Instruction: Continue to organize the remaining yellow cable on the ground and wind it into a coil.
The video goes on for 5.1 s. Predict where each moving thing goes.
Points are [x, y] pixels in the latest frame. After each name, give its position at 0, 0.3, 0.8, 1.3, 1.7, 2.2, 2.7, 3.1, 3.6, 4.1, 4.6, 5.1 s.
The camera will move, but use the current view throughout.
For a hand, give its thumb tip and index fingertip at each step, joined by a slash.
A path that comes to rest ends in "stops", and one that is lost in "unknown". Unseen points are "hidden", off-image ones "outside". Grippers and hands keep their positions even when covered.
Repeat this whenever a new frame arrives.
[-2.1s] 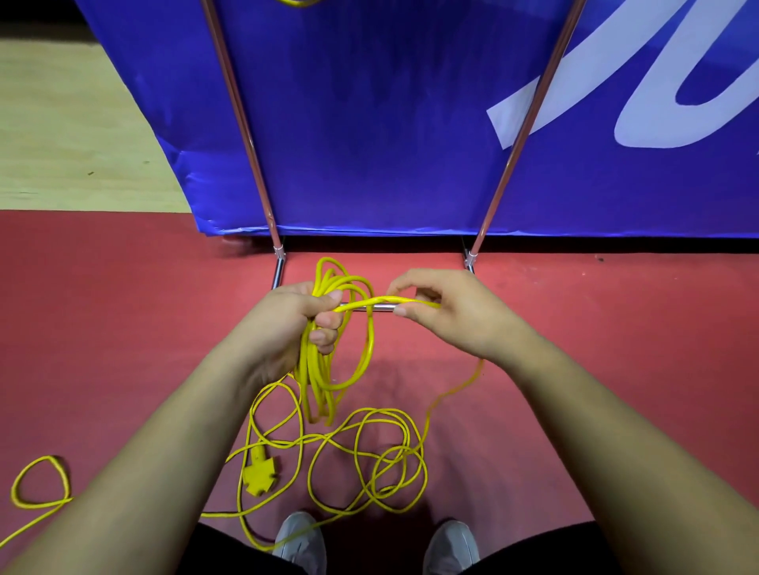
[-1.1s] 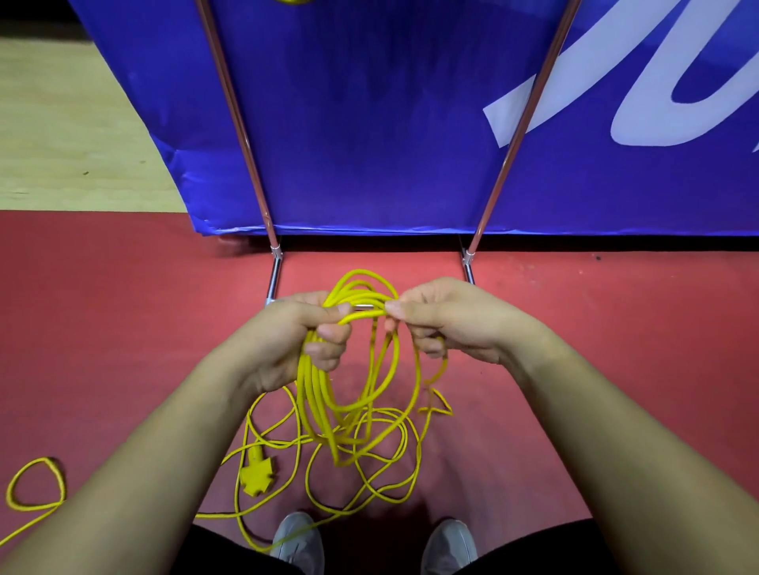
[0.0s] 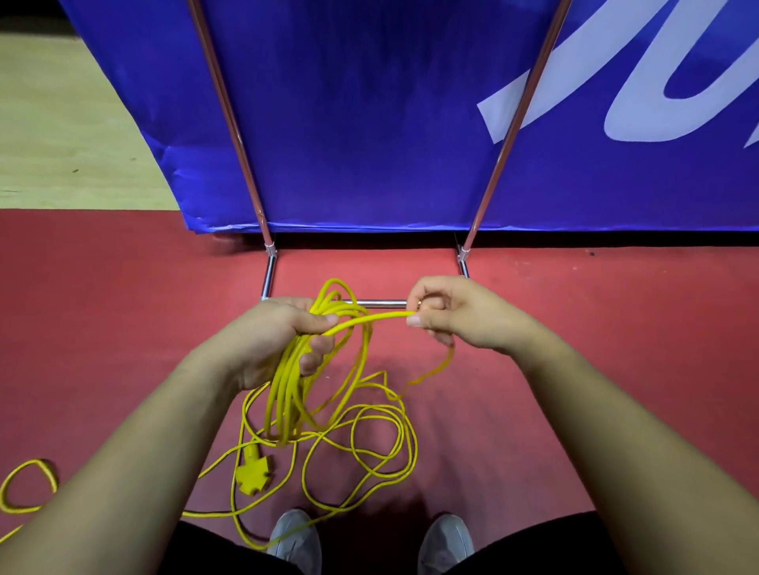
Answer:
yellow extension cable: [289, 385] [310, 385] [292, 378] [305, 378] [301, 371] [286, 340] [265, 345] [308, 370] [241, 346] [285, 361] [260, 357] [319, 384]
left hand: [342, 323]/[337, 322] [354, 326]/[366, 330] [332, 299]/[317, 306] [349, 323]/[360, 327] [342, 293]/[341, 302] [269, 234]/[290, 243] [289, 251]/[303, 266] [360, 315]/[359, 327] [260, 267]/[255, 271] [322, 289]/[319, 298] [281, 273]/[285, 280] [357, 310]/[361, 321]
right hand: [411, 322]/[415, 316] [381, 319]/[384, 320] [417, 338]/[425, 335] [401, 298]/[390, 298] [407, 311]/[416, 318] [438, 328]/[443, 336] [410, 300]/[402, 308] [379, 345]/[379, 362] [455, 337]/[462, 340] [352, 335]/[348, 330] [422, 325]/[413, 327] [381, 283]/[384, 302]

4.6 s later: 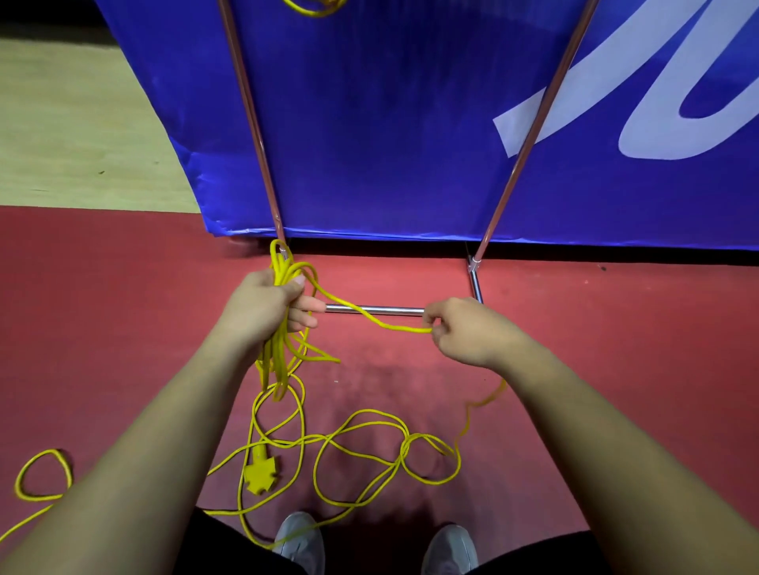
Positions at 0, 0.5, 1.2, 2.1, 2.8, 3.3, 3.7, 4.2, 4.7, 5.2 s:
yellow extension cable: [279, 356] [336, 384] [323, 382] [318, 383] [328, 384] [316, 376] [315, 361] [303, 345] [315, 353] [327, 367]
left hand: [302, 276]/[305, 283] [375, 314]/[378, 325] [370, 318]/[369, 329] [366, 327]/[370, 336] [371, 311]/[377, 335] [353, 300]/[351, 319] [320, 253]/[324, 279] [298, 242]/[300, 255] [352, 279]/[351, 290] [375, 300]/[366, 314]
right hand: [435, 332]/[426, 333] [399, 289]/[401, 307] [370, 328]/[381, 340] [403, 309]/[398, 315] [403, 314]/[400, 315] [417, 329]/[427, 328] [444, 327]/[448, 330] [443, 341]/[452, 338] [418, 376]/[425, 385] [439, 308]/[438, 309]

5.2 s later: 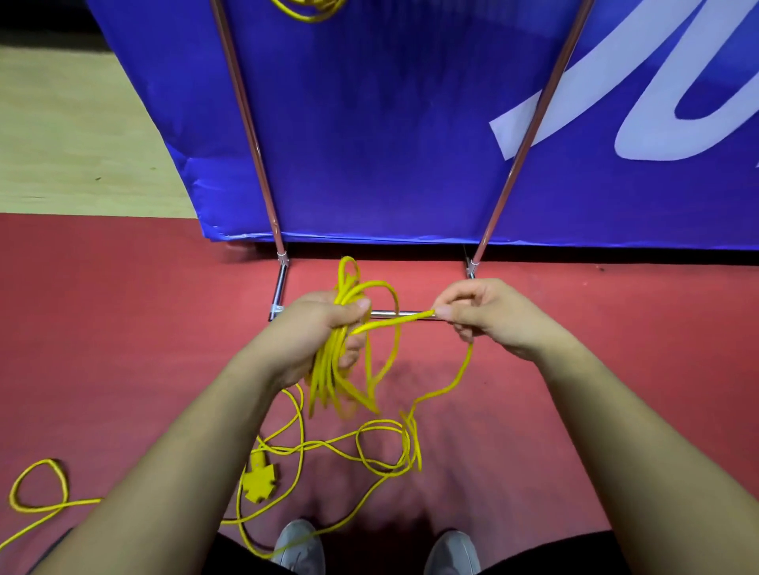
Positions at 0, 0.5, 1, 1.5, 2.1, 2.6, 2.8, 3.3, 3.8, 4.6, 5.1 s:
yellow extension cable: [325, 373] [331, 384] [307, 379] [315, 372] [291, 376] [315, 386] [308, 379] [309, 372] [287, 353] [259, 357] [263, 358]
left hand: [373, 306]/[364, 320] [376, 317]/[380, 341] [360, 319]/[363, 335] [353, 298]/[352, 311] [342, 317]/[343, 329] [359, 310]/[359, 326] [349, 308]/[349, 323] [341, 287]/[332, 305] [277, 256]/[287, 267] [267, 265]/[268, 278] [278, 271]/[278, 284]
right hand: [438, 313]/[437, 314] [388, 307]/[397, 326] [427, 304]/[430, 308] [405, 346]/[420, 349] [442, 285]/[431, 295] [390, 324]/[399, 333] [423, 329]/[428, 336] [428, 315]/[433, 322] [484, 327]/[460, 313] [403, 351]/[408, 350] [448, 292]/[440, 302]

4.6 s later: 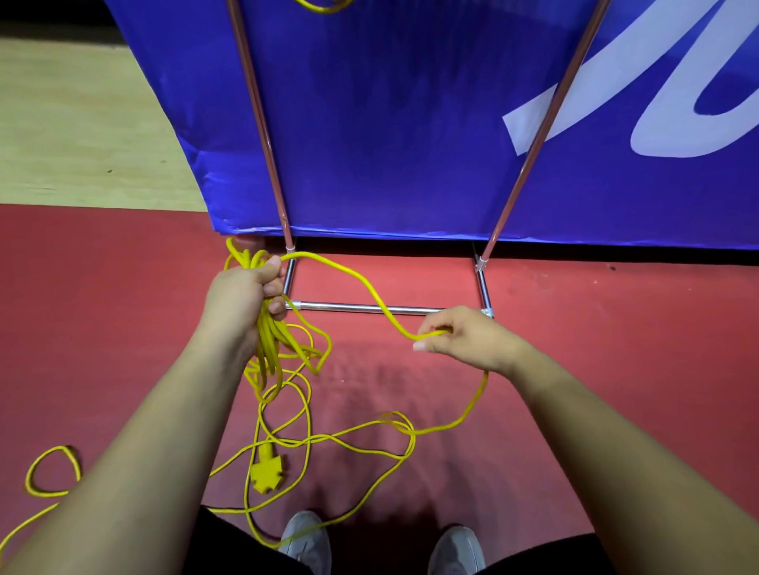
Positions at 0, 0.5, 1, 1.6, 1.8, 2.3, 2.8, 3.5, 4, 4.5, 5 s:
yellow extension cable: [270, 350] [275, 350] [346, 378] [334, 381] [341, 384] [328, 376] [336, 384] [331, 384] [321, 379] [325, 381] [319, 375]
left hand: [279, 258]/[280, 271] [290, 264]/[290, 277] [393, 317]/[394, 331] [384, 321]/[390, 336] [388, 322]/[391, 338] [369, 310]/[376, 327] [381, 320]/[388, 332] [372, 317]/[384, 331] [363, 310]/[371, 324] [373, 313]/[368, 327] [363, 301]/[360, 309]
right hand: [413, 347]/[418, 345] [460, 288]/[451, 298] [396, 302]/[403, 324] [413, 294]/[417, 312] [390, 307]/[404, 332] [428, 296]/[428, 309] [390, 313]/[393, 327] [384, 321]/[386, 326] [434, 303]/[427, 305] [418, 336]/[428, 336] [437, 292]/[443, 309]

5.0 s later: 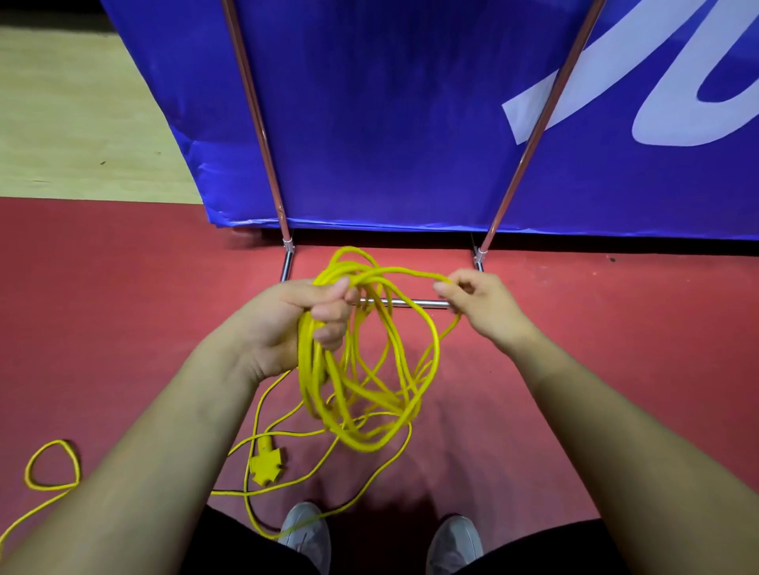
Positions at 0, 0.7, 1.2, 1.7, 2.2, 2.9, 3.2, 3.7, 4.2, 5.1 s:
yellow extension cable: [315, 368] [296, 310] [336, 356] [294, 334] [300, 352] [320, 367] [329, 369] [317, 368] stops
left hand: [359, 292]/[357, 300] [255, 217]/[273, 221] [380, 302]/[387, 305] [311, 248]/[301, 253] [338, 281]/[333, 282] [357, 303]/[371, 307] [376, 322]/[376, 325] [361, 311]/[368, 323] [348, 290]/[332, 293] [355, 288]/[332, 289]
right hand: [435, 283]/[442, 300] [436, 303]/[439, 305] [398, 293]/[404, 310] [453, 332]/[469, 338] [437, 286]/[443, 289] [409, 285]/[411, 297] [386, 311]/[400, 331] [425, 283]/[424, 290] [398, 319]/[408, 322] [418, 344]/[433, 345]

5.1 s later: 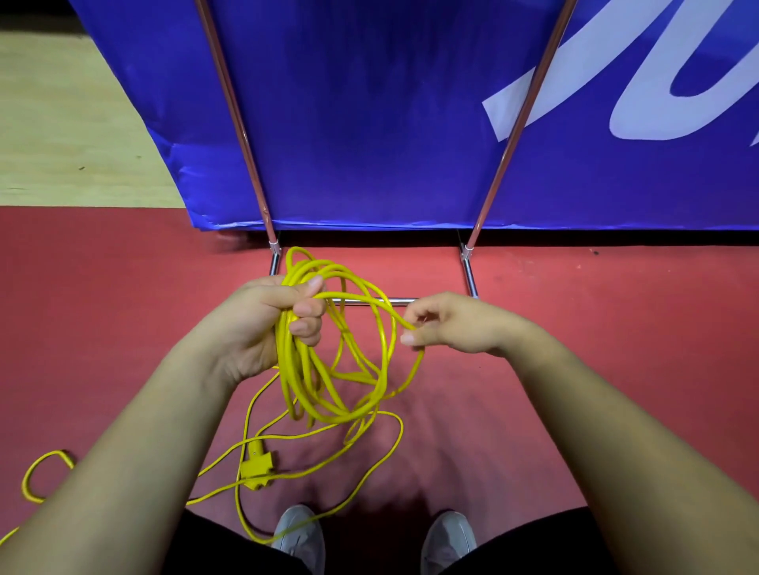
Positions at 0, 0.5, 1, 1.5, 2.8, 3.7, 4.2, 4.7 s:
yellow extension cable: [296, 368] [308, 378] [297, 371] [288, 355] [297, 347] [238, 343] [263, 336] [262, 331]
left hand: [334, 287]/[312, 289] [348, 311]/[361, 326] [336, 291]/[345, 311] [309, 253]/[310, 276] [319, 260]/[318, 273] [253, 263]/[239, 272] [284, 263]/[282, 271] [276, 261]/[275, 294]
right hand: [402, 341]/[416, 342] [378, 283]/[370, 286] [383, 289]/[368, 284] [409, 306]/[422, 312] [400, 319]/[410, 323] [453, 318]/[433, 282] [383, 369]/[381, 369] [326, 398]/[313, 344]

